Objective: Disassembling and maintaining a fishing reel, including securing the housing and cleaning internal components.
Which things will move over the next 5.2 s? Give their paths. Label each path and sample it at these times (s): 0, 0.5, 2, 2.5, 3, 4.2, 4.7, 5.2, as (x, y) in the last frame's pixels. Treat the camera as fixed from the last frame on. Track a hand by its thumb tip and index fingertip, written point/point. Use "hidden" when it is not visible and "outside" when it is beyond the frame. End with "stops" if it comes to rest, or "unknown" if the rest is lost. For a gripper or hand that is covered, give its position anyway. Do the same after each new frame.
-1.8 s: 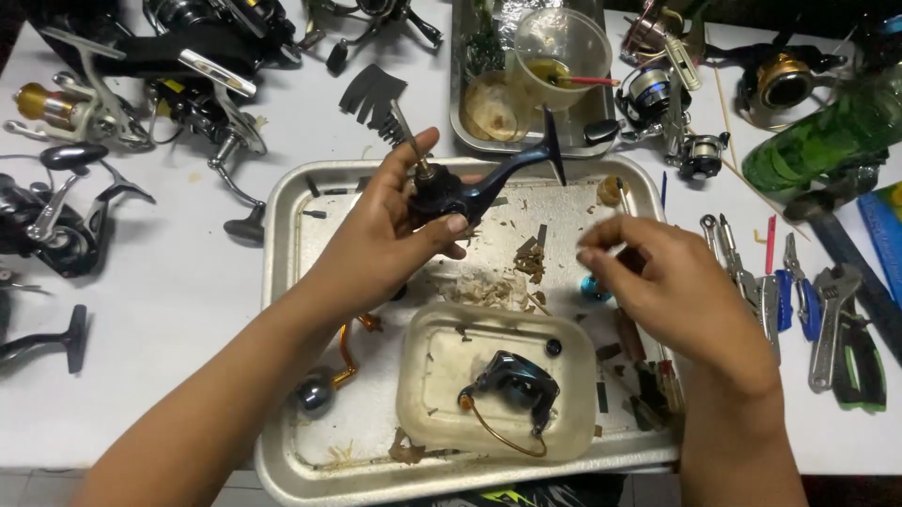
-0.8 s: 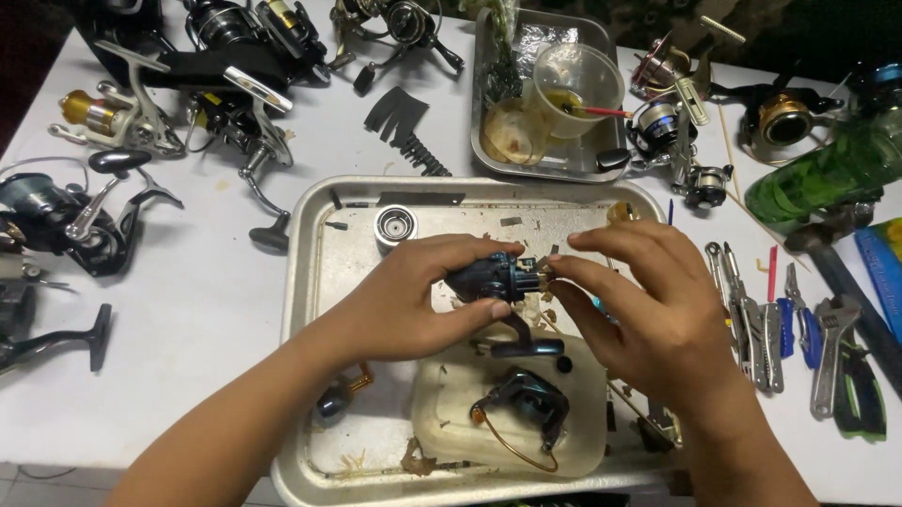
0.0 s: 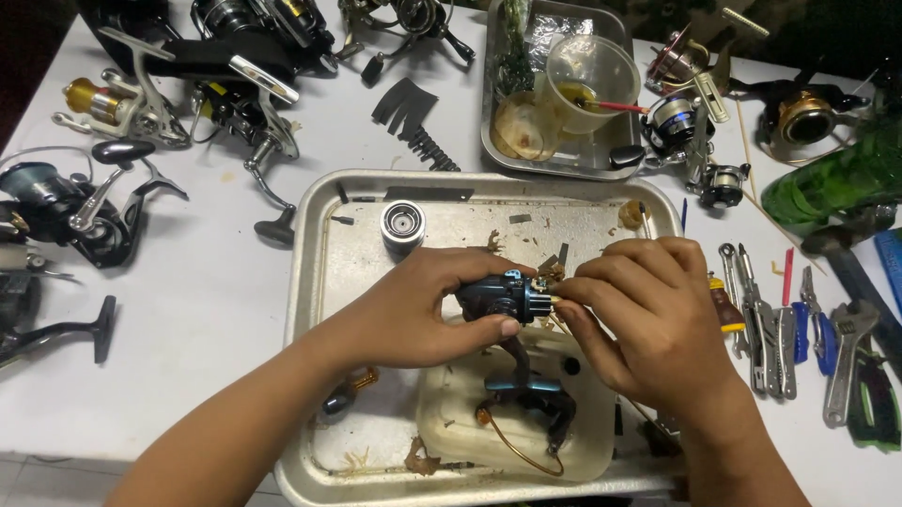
left hand: (516, 324)/(537, 281) (511, 323)/(529, 298) (510, 327)/(523, 309) (510, 327)/(525, 306) (510, 324)/(526, 305) (511, 331)/(520, 311) (509, 328)/(526, 303) (509, 327)/(527, 303)
right hand: (556, 298)/(561, 296) (550, 305)/(561, 300) (547, 311)/(554, 295) (551, 308)/(556, 308) (549, 308)/(558, 302) (555, 310)/(557, 305) (560, 307)/(561, 315) (548, 310)/(555, 298)

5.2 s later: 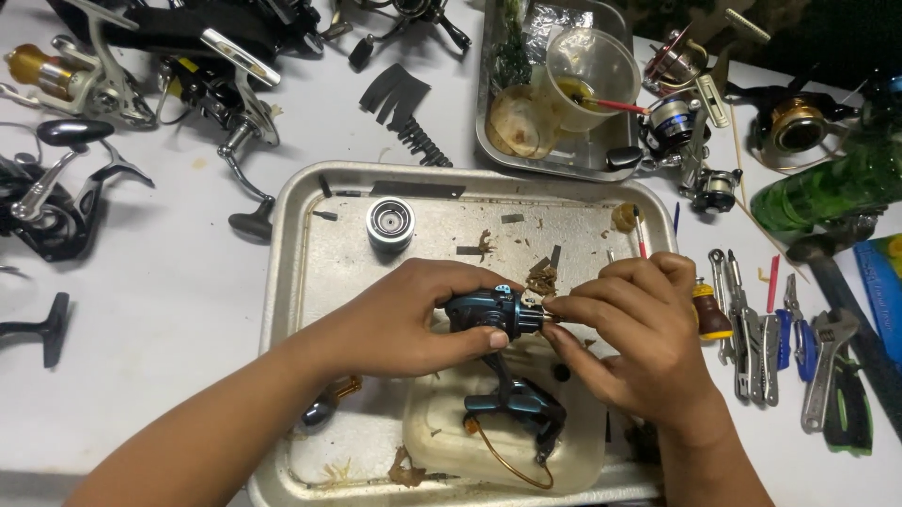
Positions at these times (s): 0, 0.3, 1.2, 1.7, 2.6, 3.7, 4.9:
dark blue fishing reel body: (489, 313) (487, 313) (503, 323) (509, 328) stops
left hand: (506, 338)/(523, 312) (503, 335)/(519, 312) (509, 344)/(534, 306) (508, 355)/(536, 307) (505, 363)/(544, 306) (493, 349)/(514, 306) (500, 354)/(523, 310)
right hand: (544, 319)/(553, 307) (541, 322)/(549, 308) (548, 327)/(555, 326) (555, 340)/(565, 337) (554, 342)/(566, 344) (550, 343)/(560, 346) (548, 351)/(562, 346)

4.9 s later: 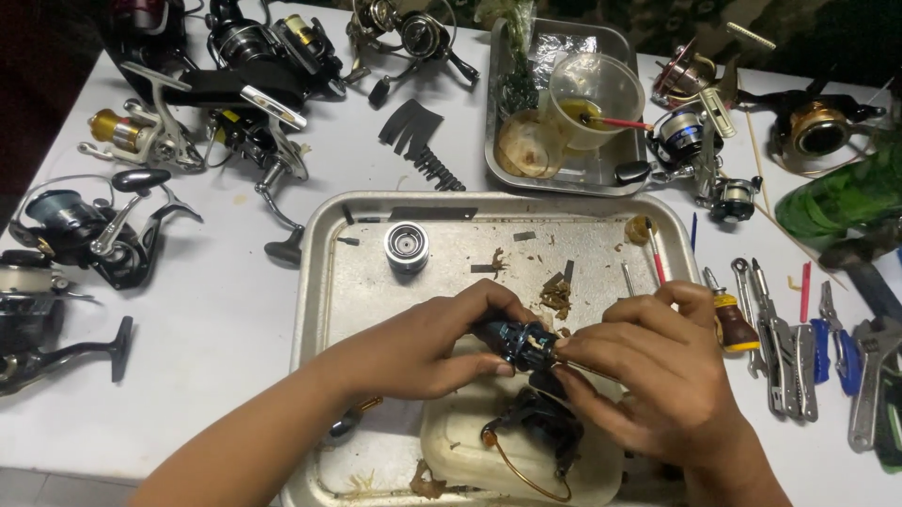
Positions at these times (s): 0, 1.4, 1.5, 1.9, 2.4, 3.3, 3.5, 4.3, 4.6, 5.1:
dark blue fishing reel body: (517, 342) (512, 340) (510, 339) (509, 334) (509, 333) (439, 261) (454, 260) (473, 284) stops
long screwdriver with brown handle: (627, 280) (627, 280) (627, 280) (627, 280) (637, 314) (651, 360) (652, 349) (574, 349) (571, 345) (571, 341)
left hand: (505, 363)/(527, 321) (499, 369)/(516, 316) (497, 365)/(513, 313) (498, 360)/(516, 306) (496, 356)/(519, 297) (472, 276)/(466, 252) (473, 282)/(485, 252) (501, 320)/(495, 267) (499, 319)/(492, 269) (502, 314)/(487, 268)
right hand: (550, 359)/(563, 354) (541, 357)/(553, 354) (543, 363)/(555, 346) (541, 353)/(553, 348) (546, 368)/(555, 332) (666, 372)/(665, 352) (649, 367)/(657, 340) (592, 366)/(572, 343) (586, 357)/(569, 337) (577, 353)/(567, 341)

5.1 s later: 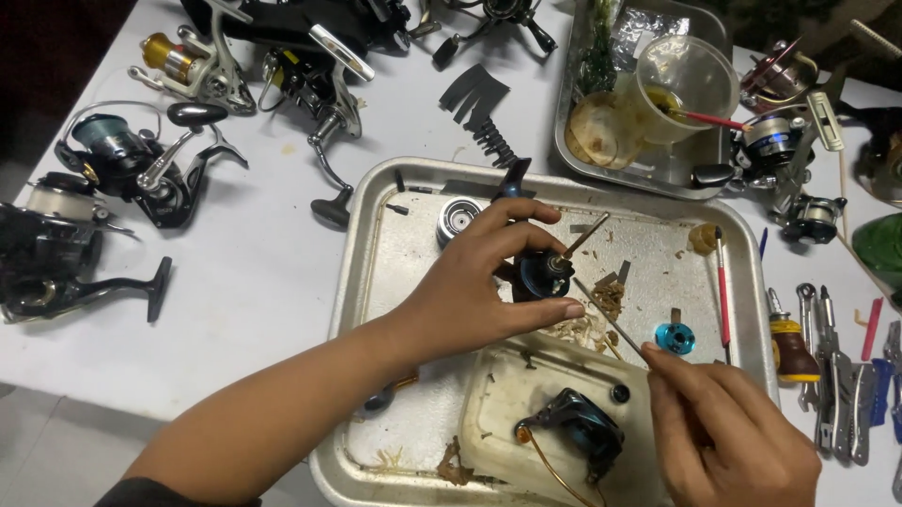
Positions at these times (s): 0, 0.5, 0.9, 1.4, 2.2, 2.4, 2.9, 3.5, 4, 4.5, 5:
dark blue fishing reel body: (538, 273) (528, 270) (529, 264) (531, 260) (532, 261) (532, 261) (538, 272) (549, 282) (552, 290) (542, 296) (541, 296)
long screwdriver with brown handle: (643, 352) (621, 364) (601, 367) (583, 357) (581, 356) (580, 356) (585, 367) (635, 366) (644, 371) stops
left hand: (575, 313)/(561, 261) (565, 306)/(549, 247) (572, 299)/(543, 243) (574, 293)/(546, 239) (576, 292)/(542, 245) (578, 293)/(539, 247) (583, 308)/(557, 253) (583, 321)/(587, 265) (579, 331)/(597, 272) (571, 328)/(589, 280) (581, 336)/(576, 282)
right hand: (652, 366)/(643, 352) (634, 375)/(623, 357) (603, 384)/(598, 345) (583, 382)/(581, 336) (580, 386)/(579, 333) (579, 386)/(578, 334) (584, 395)/(584, 340) (645, 380)/(630, 363) (670, 393)/(639, 365) (680, 398)/(640, 364) (653, 398)/(625, 363)

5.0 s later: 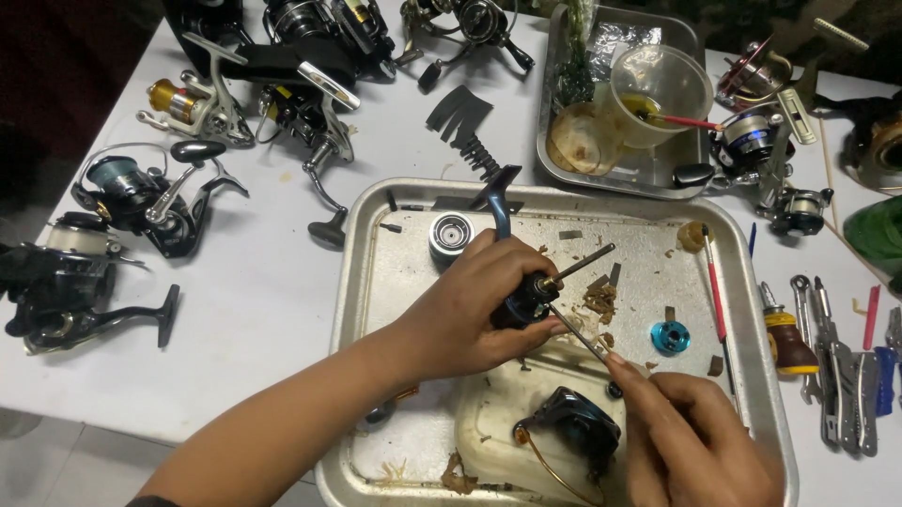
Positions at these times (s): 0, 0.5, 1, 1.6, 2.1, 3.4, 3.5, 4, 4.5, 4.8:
dark blue fishing reel body: (523, 299) (524, 298) (523, 297) (521, 286) (522, 283) (519, 281) (512, 275) (524, 281) (535, 308) (543, 323)
long screwdriver with brown handle: (615, 368) (609, 369) (607, 369) (612, 367) (599, 362) (594, 360) (596, 362) (717, 341) (713, 373) hidden
left hand: (563, 335)/(555, 284) (562, 338)/(554, 278) (558, 338)/(555, 277) (557, 345)/(550, 265) (561, 339)/(547, 259) (555, 329)/(541, 255) (550, 313)/(536, 252) (547, 319)/(561, 259) (547, 346)/(574, 296) (556, 355)/(579, 305)
right hand: (637, 392)/(607, 359) (625, 380)/(605, 358) (622, 385)/(605, 356) (624, 386)/(608, 355) (611, 383)/(595, 347) (610, 387)/(593, 347) (617, 391)/(592, 349) (716, 375)/(714, 325) (658, 349)/(666, 310) (577, 357)/(579, 305)

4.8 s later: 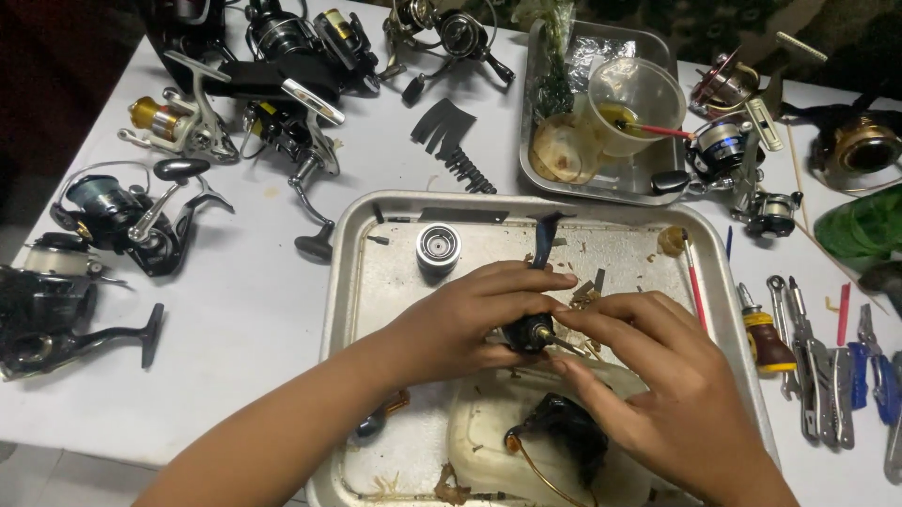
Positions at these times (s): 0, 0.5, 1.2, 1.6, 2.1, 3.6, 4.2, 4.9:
dark blue fishing reel body: (528, 328) (534, 337) (535, 336) (533, 336) (532, 338) (545, 340) (546, 345) (546, 353)
left hand: (542, 359)/(563, 309) (528, 354)/(573, 314) (551, 361)/(571, 311) (555, 372)/(573, 312) (552, 380)/(575, 311) (535, 370)/(581, 315) (533, 378)/(558, 344) (533, 379)/(558, 344)
right hand: (562, 360)/(562, 309) (554, 353)/(561, 329) (545, 358)/(565, 336) (561, 347)/(562, 318) (558, 343)/(555, 328) (572, 347)/(572, 326) (571, 343)/(567, 336) (570, 347)/(569, 342)

